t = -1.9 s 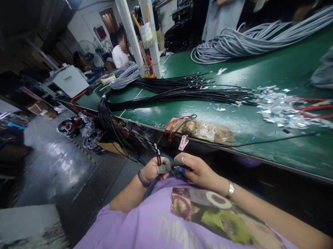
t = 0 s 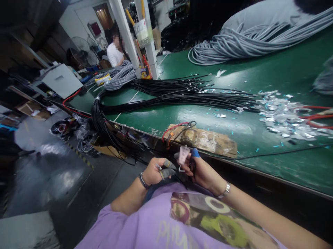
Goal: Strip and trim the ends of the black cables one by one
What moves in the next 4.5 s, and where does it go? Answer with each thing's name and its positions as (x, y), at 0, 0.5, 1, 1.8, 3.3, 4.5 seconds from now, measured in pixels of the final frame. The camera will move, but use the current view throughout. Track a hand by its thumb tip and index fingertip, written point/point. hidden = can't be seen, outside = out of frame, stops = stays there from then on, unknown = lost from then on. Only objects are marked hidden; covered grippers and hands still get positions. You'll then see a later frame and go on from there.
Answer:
bunch of black cables: (160, 168) (165, 179) (157, 126) (190, 109) (195, 106) (198, 116)
small black snips: hidden hidden hidden (213, 112) (211, 113) (224, 112)
left hand: (179, 173)/(173, 174) (184, 188)/(174, 188) (181, 130)/(173, 135) (205, 110)/(196, 117) (212, 106)/(198, 115) (209, 122)/(201, 127)
right hand: (189, 148)/(184, 162) (176, 182)/(186, 185) (211, 125)/(207, 122) (211, 114)/(200, 112) (209, 115)/(198, 115) (210, 113)/(213, 120)

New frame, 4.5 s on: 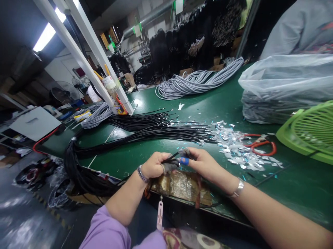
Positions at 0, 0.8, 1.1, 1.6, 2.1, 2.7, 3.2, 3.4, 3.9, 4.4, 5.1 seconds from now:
bunch of black cables: (168, 160) (167, 153) (168, 155) (164, 152) (168, 155) (166, 151) (166, 153) (166, 152) (167, 151) (169, 152) (165, 149)
small black snips: (187, 155) (187, 162) (188, 156) (188, 157) (188, 164) (201, 144) (190, 152) (191, 151) (192, 150) (189, 152) (184, 156)
left hand: (178, 167)/(174, 170) (180, 160)/(173, 160) (181, 165)/(174, 164) (176, 158)/(171, 160) (183, 165)/(174, 164) (177, 159)/(172, 162) (179, 159)/(174, 156) (177, 156)/(171, 157) (178, 156)/(170, 158) (180, 158)/(171, 158) (176, 152)/(169, 156)
right hand: (176, 158)/(182, 162) (182, 162)/(186, 167) (180, 154)/(186, 160) (179, 156)/(182, 162) (180, 162)/(186, 167) (184, 146)/(187, 151) (177, 153)/(179, 156) (176, 153)/(180, 156) (178, 149)/(181, 155) (177, 152)/(179, 156) (179, 158)/(177, 160)

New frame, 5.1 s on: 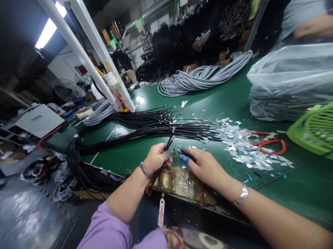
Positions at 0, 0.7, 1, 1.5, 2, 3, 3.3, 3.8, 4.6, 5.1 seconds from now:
left hand: (178, 150)/(171, 153) (179, 152)/(172, 152) (179, 152)/(172, 152) (175, 153)/(172, 153) (178, 149)/(171, 151) (176, 153)/(172, 154) (180, 152)/(172, 155) (179, 154)/(172, 157) (180, 156)/(171, 158) (176, 150)/(169, 150)
right hand: (182, 156)/(179, 158) (180, 156)/(180, 160) (180, 156)/(177, 159) (180, 156)/(178, 160) (180, 155)/(177, 160) (180, 152)/(180, 153) (179, 153)/(179, 154) (178, 155)/(179, 156) (176, 155)/(180, 158) (180, 156)/(172, 155)

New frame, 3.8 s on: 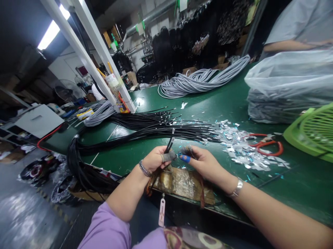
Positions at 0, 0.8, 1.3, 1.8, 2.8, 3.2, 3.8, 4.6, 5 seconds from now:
small black snips: (193, 153) (190, 152) (184, 155) (182, 156) (182, 156) (182, 156) (190, 148) (191, 154) (192, 147)
left hand: (179, 154)/(172, 157) (180, 156)/(172, 159) (176, 150)/(169, 151) (180, 152)/(170, 151) (180, 152)/(170, 151) (179, 152)/(171, 152) (179, 155)/(173, 156) stops
right hand: (179, 155)/(179, 156) (176, 156)/(181, 159) (180, 156)/(172, 155) (179, 156)/(173, 159) (179, 156)/(173, 159) (180, 156)/(175, 161) (180, 149)/(183, 155) (179, 155)/(179, 148) (182, 147)/(180, 148)

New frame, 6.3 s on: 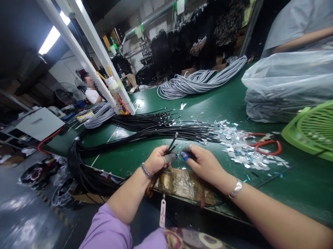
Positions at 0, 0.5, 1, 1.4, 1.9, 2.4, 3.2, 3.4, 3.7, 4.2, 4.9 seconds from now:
bunch of black cables: (170, 149) (170, 152) (169, 153) (169, 152) (168, 151) (175, 156) (170, 150) (163, 146) (167, 148) (170, 149) (170, 149)
small black snips: (190, 155) (189, 155) (189, 161) (190, 157) (190, 154) (192, 153) (194, 152) (224, 136) (193, 148) (194, 154) (192, 151)
left hand: (181, 156)/(174, 156) (182, 160)/(178, 160) (182, 159)/(178, 159) (181, 159)/(176, 158) (181, 157)/(175, 156) (174, 161)/(175, 161) (183, 158)/(175, 159) (177, 151)/(170, 154) (179, 154)/(171, 156) stops
right hand: (184, 154)/(188, 159) (183, 155)/(190, 160) (183, 161)/(187, 164) (181, 153)/(190, 159) (181, 153)/(187, 159) (190, 162)/(184, 162) (181, 155)/(188, 159) (196, 136)/(204, 142) (180, 149)/(185, 155) (179, 155)/(190, 161) (178, 150)/(185, 159)

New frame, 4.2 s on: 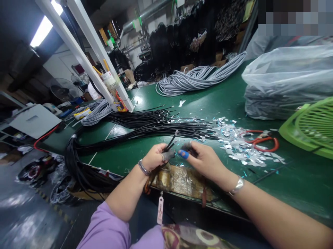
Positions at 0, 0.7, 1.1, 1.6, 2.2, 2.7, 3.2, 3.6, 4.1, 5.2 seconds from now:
small black snips: (191, 151) (190, 148) (183, 152) (180, 153) (179, 153) (178, 154) (180, 153) (180, 153) (180, 154) (184, 148)
left hand: (181, 154)/(172, 155) (178, 154)/(172, 154) (177, 149)/(170, 150) (175, 149)/(169, 151) (174, 150)/(170, 152) (174, 152)/(170, 153) (173, 150)/(169, 151) (174, 150)/(170, 152) (176, 150)/(170, 151) (179, 156)/(172, 157)
right hand: (177, 153)/(188, 158) (176, 147)/(183, 156) (180, 154)/(173, 155) (178, 155)/(172, 157) (177, 155)/(170, 156) (176, 155)/(170, 157) (178, 155)/(172, 156) (177, 156)/(171, 157) (176, 155)/(171, 156) (176, 149)/(180, 156)

